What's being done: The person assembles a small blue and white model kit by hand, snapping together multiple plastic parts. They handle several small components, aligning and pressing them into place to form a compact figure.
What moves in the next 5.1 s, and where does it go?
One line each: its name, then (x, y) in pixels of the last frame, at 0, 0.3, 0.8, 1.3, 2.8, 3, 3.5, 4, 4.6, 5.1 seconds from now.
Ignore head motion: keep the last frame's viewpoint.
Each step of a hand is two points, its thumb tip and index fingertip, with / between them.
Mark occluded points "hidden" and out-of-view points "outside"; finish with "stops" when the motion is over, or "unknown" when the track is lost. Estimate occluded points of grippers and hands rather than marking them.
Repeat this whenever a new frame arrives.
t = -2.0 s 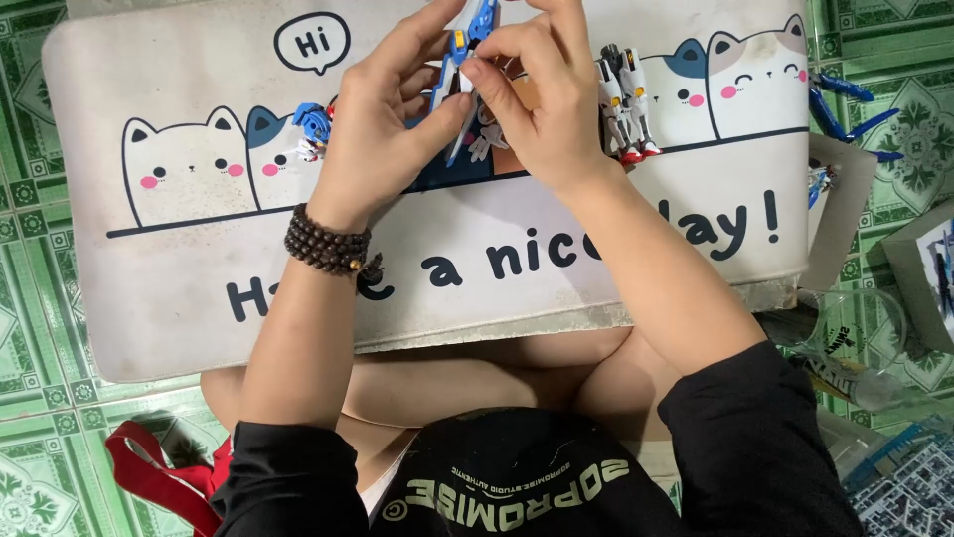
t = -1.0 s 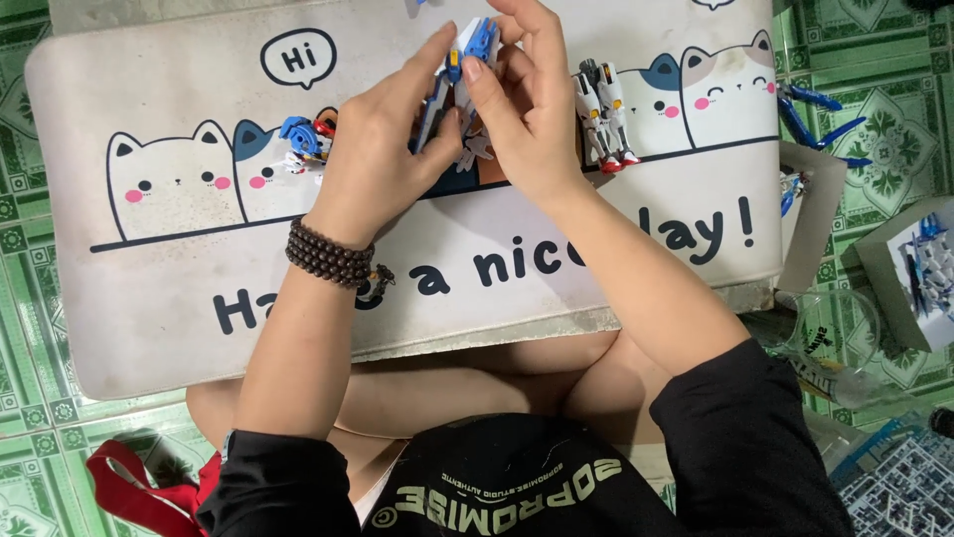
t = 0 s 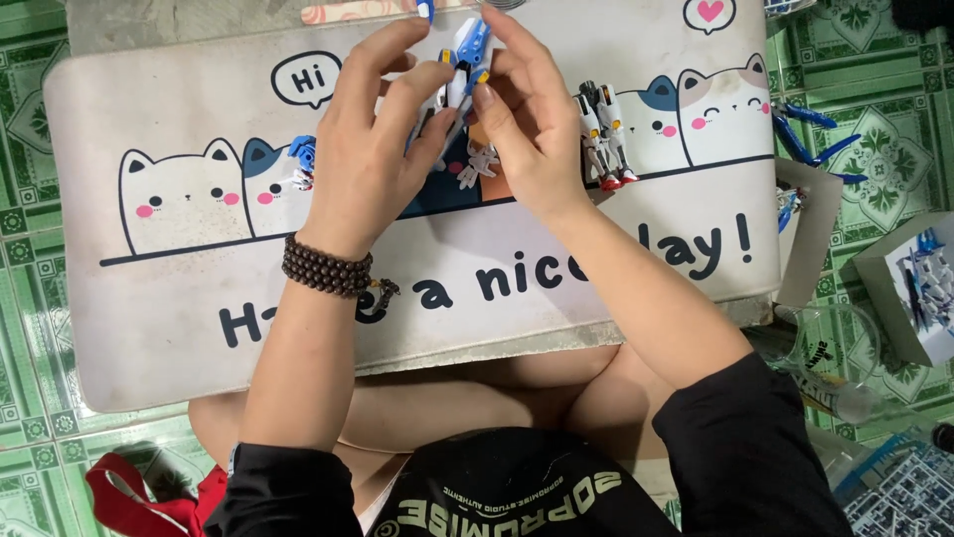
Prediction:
blue and white model shield assembly: (461, 82) (461, 65) (453, 66) (435, 68) (453, 56) (461, 44) (474, 51) (456, 57) (440, 91) (440, 80)
small white armor piece: hidden hidden hidden hidden (428, 80) (449, 100) (433, 93) stops
left hand: (445, 94)/(442, 71) (439, 88)/(447, 73) (434, 76)/(425, 74) (434, 78)/(423, 76) (402, 79)/(397, 86) (412, 102)/(433, 111) (401, 86)/(434, 67) (437, 93)/(439, 81) (425, 81)/(422, 79) (424, 82)/(427, 86)
right hand: (480, 88)/(490, 20) (479, 92)/(507, 12) (472, 94)/(496, 44) (469, 103)/(468, 85) (489, 97)/(508, 57) (495, 84)/(500, 36) (480, 92)/(490, 38) (467, 106)/(476, 39) (442, 125)/(445, 78) (460, 111)/(463, 46)

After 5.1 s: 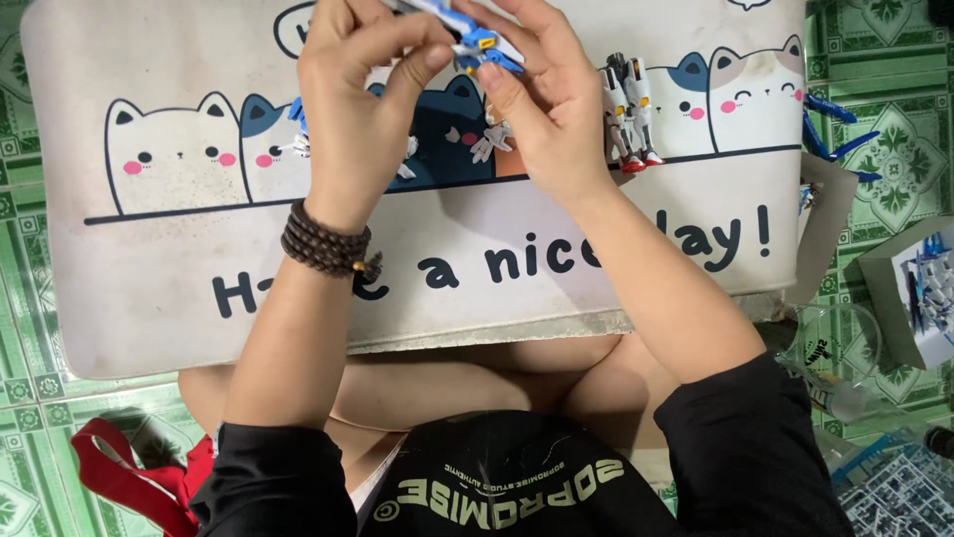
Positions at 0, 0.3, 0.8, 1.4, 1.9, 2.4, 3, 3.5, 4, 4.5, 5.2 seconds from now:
blue and white model shield assembly: (465, 34) (460, 37) (456, 44) (472, 33) (469, 42) (456, 49) (461, 45) (471, 45) (464, 51) (465, 56) (480, 45)
small white armor piece: (461, 51) (467, 55) (461, 62) (467, 54) (466, 60) (456, 65) (463, 64) (461, 63) (461, 65) (459, 74) (465, 58)
left hand: (446, 35)/(449, 40) (448, 34)/(444, 41) (442, 48)/(438, 51) (448, 43)/(444, 45) (446, 47)/(450, 49) (441, 57)/(438, 54) (447, 63)/(442, 64) (446, 64)/(446, 85) (449, 67)/(446, 88) (448, 78)/(448, 105) (452, 47)/(444, 58)
right hand: (484, 71)/outside (487, 69)/outside (481, 75)/(492, 4) (499, 55)/(487, 14) (497, 63)/(475, 28) (487, 66)/(466, 38) (487, 57)/(470, 33) (497, 48)/(485, 19) (487, 59)/(471, 30) (487, 60)/(472, 20) (511, 34)/(497, 6)

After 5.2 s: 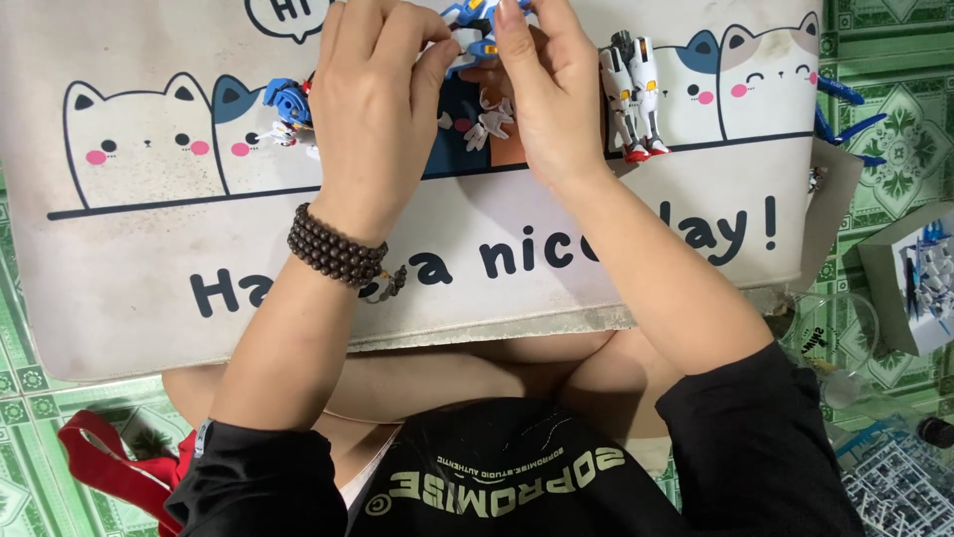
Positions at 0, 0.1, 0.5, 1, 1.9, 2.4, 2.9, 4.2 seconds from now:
blue and white model shield assembly: (471, 27) (475, 26) (465, 19) (460, 26) (445, 7) (469, 16) (463, 34) (455, 90)
left hand: (440, 28)/(432, 42) (448, 30)/(433, 45) (441, 26)/(429, 24) (424, 35)/(425, 34) (435, 22)/(427, 23) (447, 14)/(433, 8) (463, 57)/(473, 26) (413, 51)/(454, 43)
right hand: (506, 15)/outside (506, 16)/outside (500, 29)/outside (479, 38)/(484, 16) (481, 49)/outside (491, 40)/outside (471, 44)/outside (477, 80)/outside

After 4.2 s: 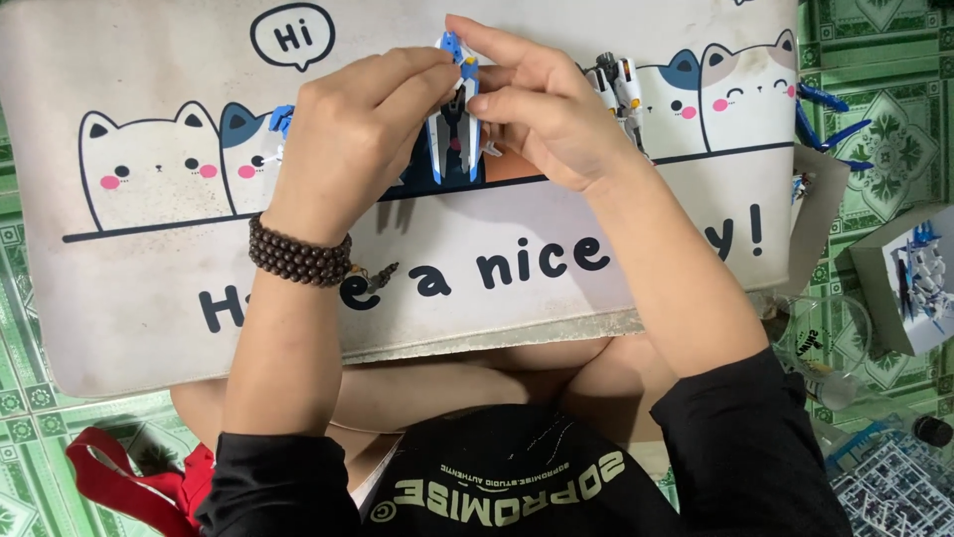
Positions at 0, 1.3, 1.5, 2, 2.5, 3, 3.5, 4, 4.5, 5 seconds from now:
blue and white model shield assembly: (455, 113) (459, 89) (462, 105) (472, 112) (470, 120) (487, 49) (458, 75) (454, 66) (444, 60) (457, 75)
left hand: (415, 80)/(453, 72) (448, 61)/(455, 53) (442, 60)/(448, 35) (449, 76)/(456, 33) (435, 43)/(459, 30) (418, 70)/(412, 85) (417, 70)/(430, 13) (448, 76)/(446, 49) (435, 73)/(428, 52) (433, 67)/(435, 79)
right hand: (475, 104)/(448, 25) (464, 89)/outside (463, 99)/(448, 17) (459, 100)/(450, 24) (462, 102)/(440, 33) (494, 49)/outside (457, 97)/(470, 6) (462, 98)/outside (448, 116)/(449, 21) (465, 111)/(471, 41)

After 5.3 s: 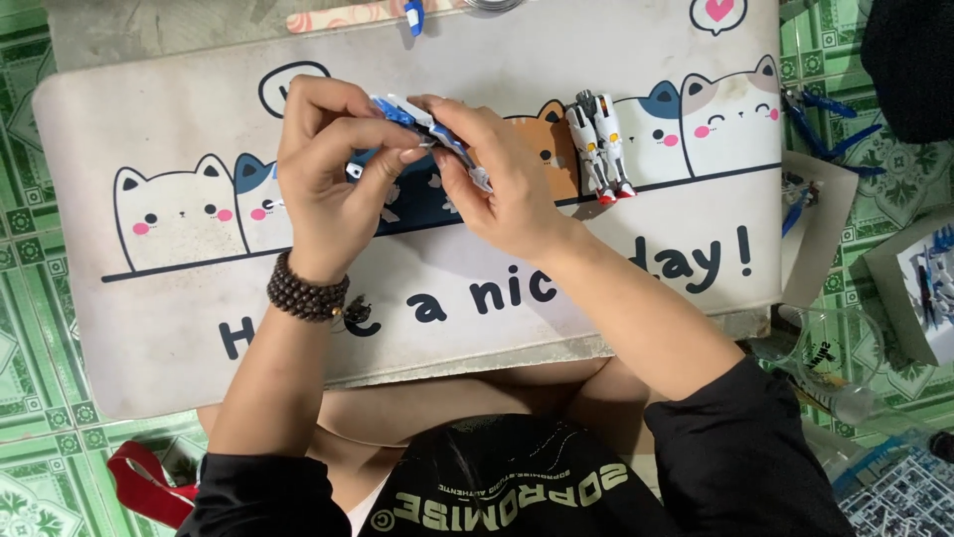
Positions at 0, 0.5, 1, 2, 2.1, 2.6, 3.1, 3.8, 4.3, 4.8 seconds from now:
blue and white model shield assembly: (432, 134) (431, 133) (434, 141) (425, 124) (423, 124) (426, 146) (434, 135) (440, 163) (443, 161) (425, 143)
left hand: (415, 138)/(414, 136) (417, 133)/(407, 138) (422, 141)/(380, 130) (424, 126)/(404, 101) (421, 125)/(403, 98) (421, 135)/(404, 116) (394, 132)/(366, 77) (421, 168)/(420, 161) (409, 150)/(413, 151) (314, 96)/(334, 93)
right hand: (443, 153)/(432, 107) (448, 157)/(441, 115) (447, 161)/(443, 125) (436, 145)/(442, 124) (431, 141)/(438, 121) (430, 139)/(434, 132) (442, 124)/(447, 119) (437, 141)/(441, 146) (438, 136)/(446, 146) (433, 138)/(442, 137)

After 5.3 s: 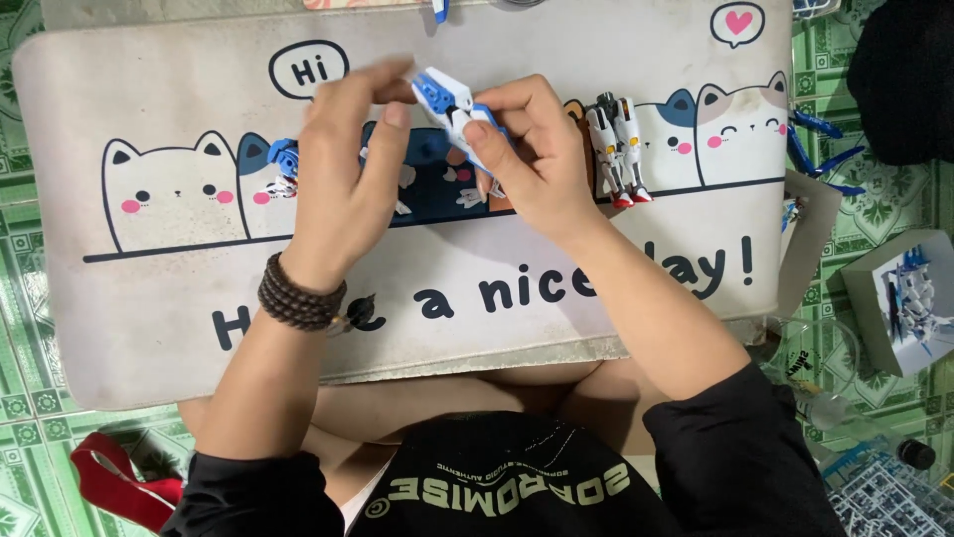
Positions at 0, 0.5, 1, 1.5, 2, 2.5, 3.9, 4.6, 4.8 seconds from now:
blue and white model shield assembly: (462, 122) (462, 132) (457, 134) (453, 129) (445, 137) (420, 119) (431, 115) (455, 132) (452, 136)
left hand: (396, 110)/(409, 62) (443, 131)/(434, 88) (448, 136)/(434, 107) (444, 121)/(426, 86) (429, 117)/(433, 94) (434, 119)/(431, 105) (413, 108)/(436, 94) (455, 149)/(438, 119) (456, 147)/(437, 122)
right hand: (476, 131)/(482, 113) (465, 155)/(468, 120) (465, 154)/(466, 132) (472, 134)/(457, 112) (469, 136)/(431, 99) (456, 130)/(443, 110) (458, 127)/(458, 124) (471, 142)/(489, 118) (473, 145)/(489, 121)

